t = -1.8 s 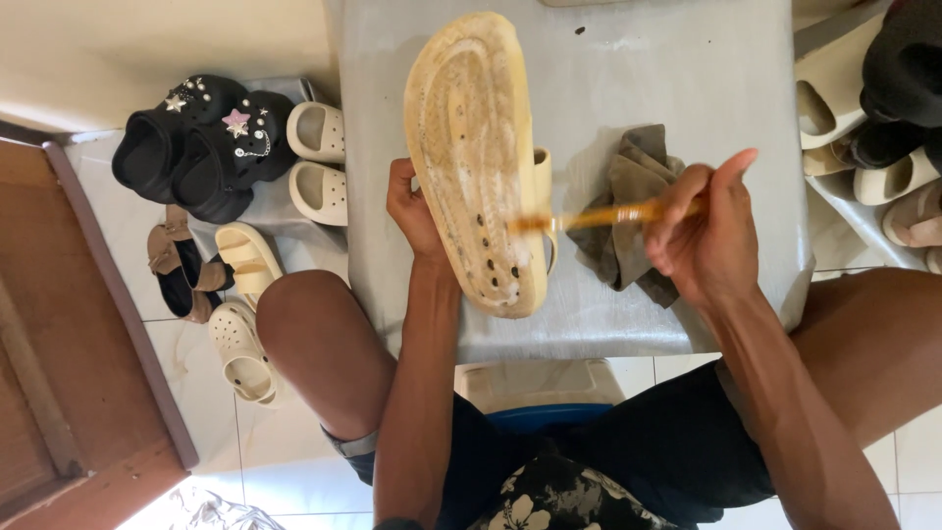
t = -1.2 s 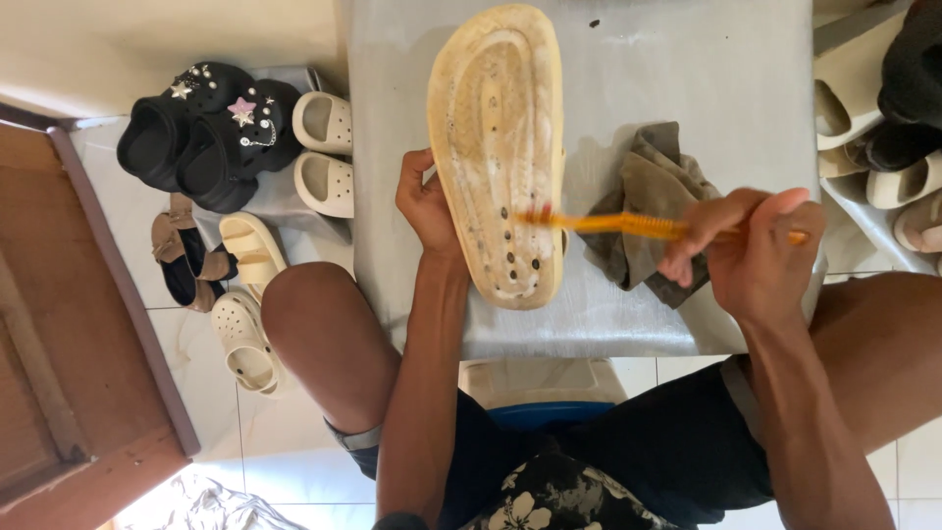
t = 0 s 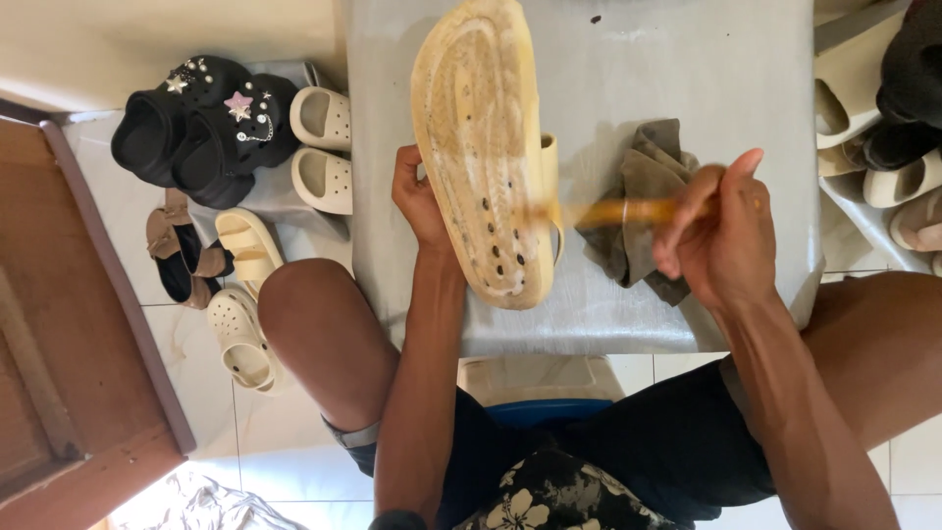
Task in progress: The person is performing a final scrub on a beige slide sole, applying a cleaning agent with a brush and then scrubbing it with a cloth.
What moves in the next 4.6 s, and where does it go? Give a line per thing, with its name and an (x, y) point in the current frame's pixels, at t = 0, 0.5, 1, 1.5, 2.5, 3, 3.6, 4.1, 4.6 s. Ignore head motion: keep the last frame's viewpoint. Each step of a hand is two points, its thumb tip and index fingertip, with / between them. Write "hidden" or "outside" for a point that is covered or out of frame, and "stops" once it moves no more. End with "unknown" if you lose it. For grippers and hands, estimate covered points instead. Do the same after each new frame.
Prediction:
orange toothbrush: (640, 211) (636, 211) (636, 217) (653, 214) (631, 220) (636, 234) (645, 229) (658, 220) (663, 235)
left hand: (439, 150)/(440, 177) (438, 148)/(443, 168) (433, 145)/(452, 155) (432, 141)/(454, 152) (434, 153)/(425, 185) (435, 152)/(428, 182) (429, 145)/(458, 144) stops
right hand: (756, 151)/(684, 228) (758, 158)/(677, 223) (747, 172)/(673, 236) (774, 163)/(691, 229) (741, 160)/(675, 228) (763, 175)/(674, 245) (799, 211)/(686, 254) (804, 195)/(685, 246) (789, 182)/(694, 256)

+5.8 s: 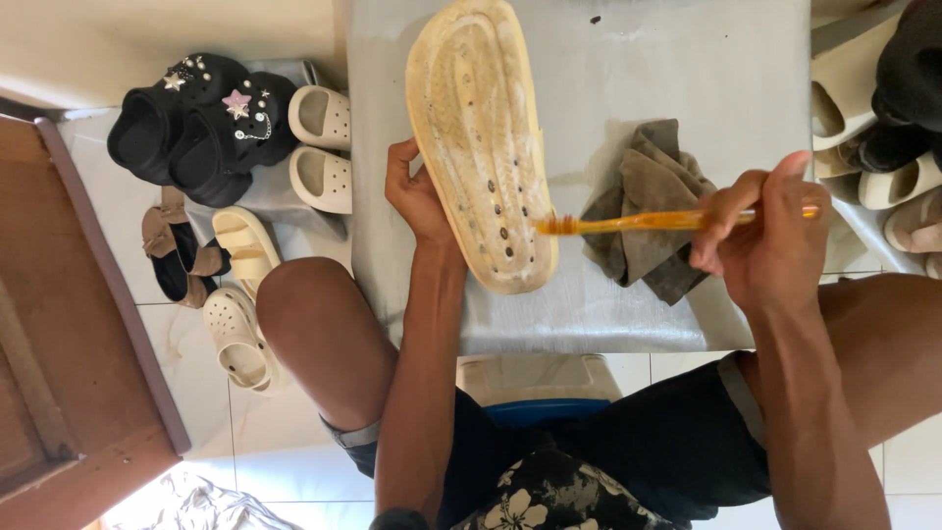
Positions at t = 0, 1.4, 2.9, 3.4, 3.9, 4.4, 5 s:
beige slide sandal: (481, 144) (474, 138) (455, 85) (452, 87) (458, 94) stops
orange toothbrush: (671, 219) (641, 240) (663, 207) (649, 232) (668, 213) (663, 210) (672, 194)
left hand: (425, 139)/(446, 154) (424, 133)/(441, 141) (380, 66)/(408, 69) (377, 68)/(405, 76) (384, 72)/(411, 72) (383, 75)/(416, 77) (383, 79)/(413, 84)
right hand: (801, 153)/(713, 239) (778, 167)/(703, 256) (784, 170)/(723, 248) (763, 201)/(701, 267) (779, 185)/(718, 255) (782, 172)/(714, 243) (787, 165)/(723, 233)

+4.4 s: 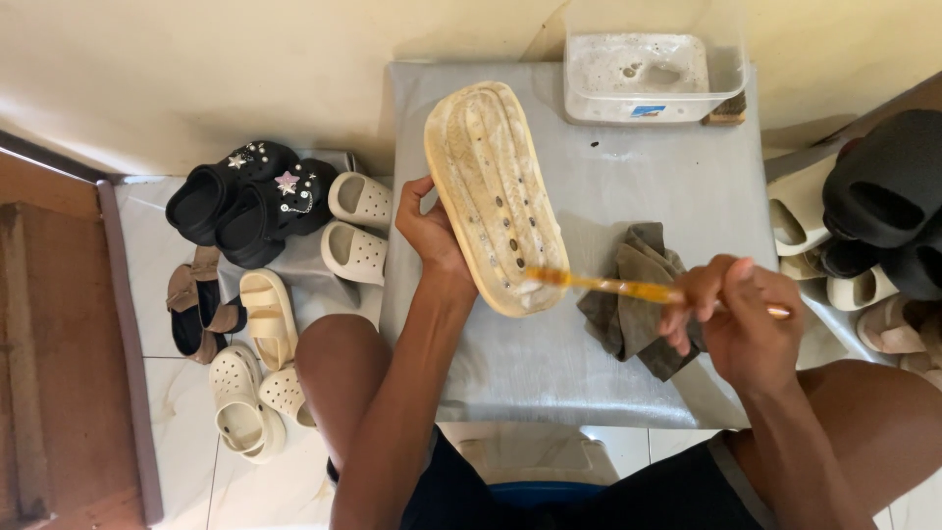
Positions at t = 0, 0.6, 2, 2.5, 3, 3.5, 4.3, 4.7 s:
orange toothbrush: (653, 291) (659, 279) (644, 301) (662, 258) (643, 296) (641, 307) (653, 292) (636, 318)
left hand: (439, 178)/(463, 181) (439, 181)/(461, 186) (444, 182)/(467, 180) (450, 182)/(473, 188) (446, 188)/(464, 196) (439, 188)/(458, 190) (433, 186)/(447, 192) (430, 188)/(452, 184)
right hand: (738, 268)/(694, 319) (741, 263)/(700, 312) (725, 260)/(702, 327) (769, 242)/(724, 294) (750, 277)/(691, 334) (731, 289)/(689, 341) (743, 290)/(700, 336) (720, 307)/(689, 363)

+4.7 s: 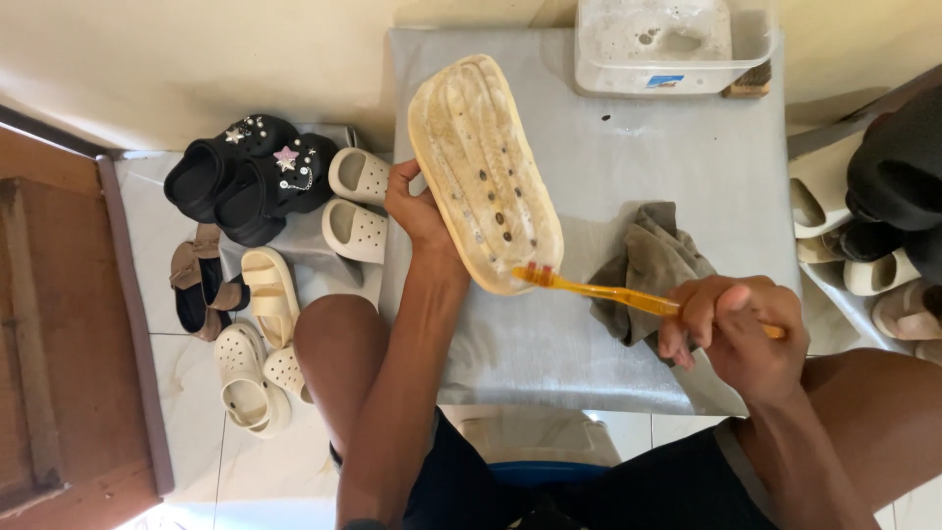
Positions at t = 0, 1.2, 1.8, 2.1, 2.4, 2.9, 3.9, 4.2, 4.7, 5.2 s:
orange toothbrush: (645, 302) (676, 273) (657, 298) (662, 289) (635, 303) (642, 288) (633, 299) (655, 280) (684, 259) (648, 280)
right hand: (737, 292)/(700, 350) (780, 269)/(723, 323) (749, 293)/(703, 335) (746, 288)/(730, 302) (724, 294)/(682, 348) (708, 296)/(721, 286) (720, 295)/(677, 341) (755, 272)/(702, 325) (804, 252)/(742, 312) (756, 267)/(702, 326)

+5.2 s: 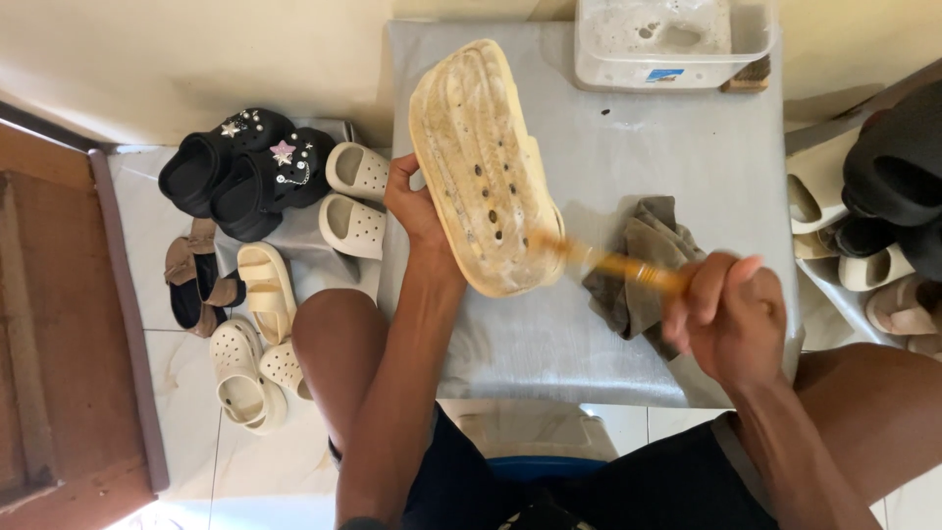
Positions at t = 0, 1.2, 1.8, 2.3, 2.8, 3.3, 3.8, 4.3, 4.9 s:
beige slide sandal: (484, 168) (476, 172) (473, 174) (473, 170) (476, 170) (472, 169) (499, 177) (527, 187) (543, 196)
orange toothbrush: (648, 274) (661, 271) (636, 294) (658, 269) (633, 289) (658, 291) (788, 44) (769, 48) (738, 37)
left hand: (431, 158)/(444, 168) (413, 167)/(437, 150) (413, 169)/(437, 157) (408, 173)/(430, 163) (415, 169)/(437, 159) (409, 166)/(433, 149) (436, 159)/(468, 167) (454, 164)/(453, 209) (466, 202)/(488, 184)
right hand: (755, 261)/(702, 319) (763, 270)/(709, 320) (722, 295)/(678, 341) (767, 263)/(710, 321) (729, 286)/(679, 334) (760, 276)/(701, 329) (796, 40)/(766, 40) (744, 74)/(812, 31) (630, 253)/(650, 202)

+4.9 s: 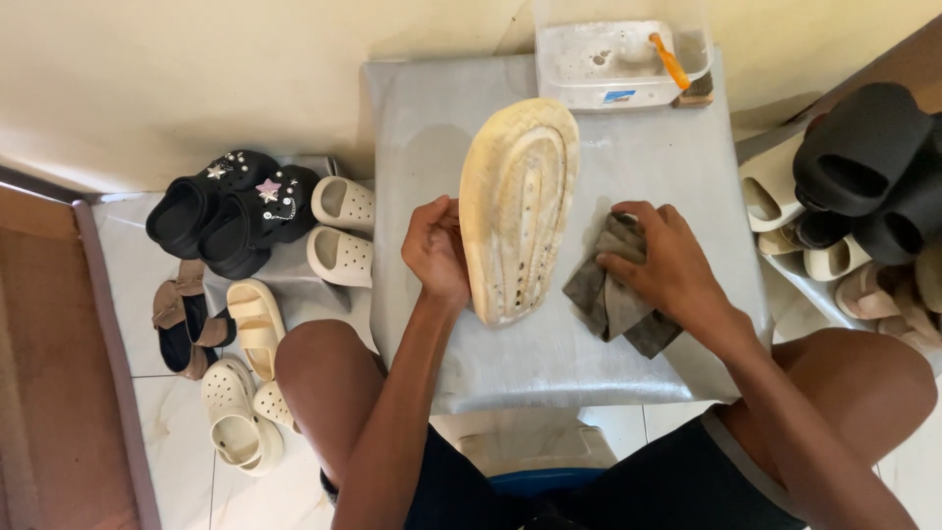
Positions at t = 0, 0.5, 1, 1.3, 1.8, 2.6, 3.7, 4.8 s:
beige slide sandal: (518, 211) (554, 221) (553, 249) (545, 254) (564, 253) (564, 251) (562, 228) (521, 193)
gray-brown cloth: (624, 284) (660, 234) (615, 189) (600, 239) (631, 233) (696, 218) (552, 255) (650, 174)
left hand: (447, 222)/(466, 204) (477, 225)/(488, 270) (517, 253)/(520, 290) (520, 268)/(527, 295) (527, 280)/(533, 297) (550, 321)/(543, 307) (455, 204)/(507, 240) (455, 154)/(488, 138)
right hand: (605, 258)/(619, 209) (760, 191)/(738, 174) (650, 257)/(620, 193) (589, 243)/(602, 211) (654, 190)/(647, 175) (750, 195)/(672, 190) (545, 289)/(531, 277) (682, 127)/(685, 77)

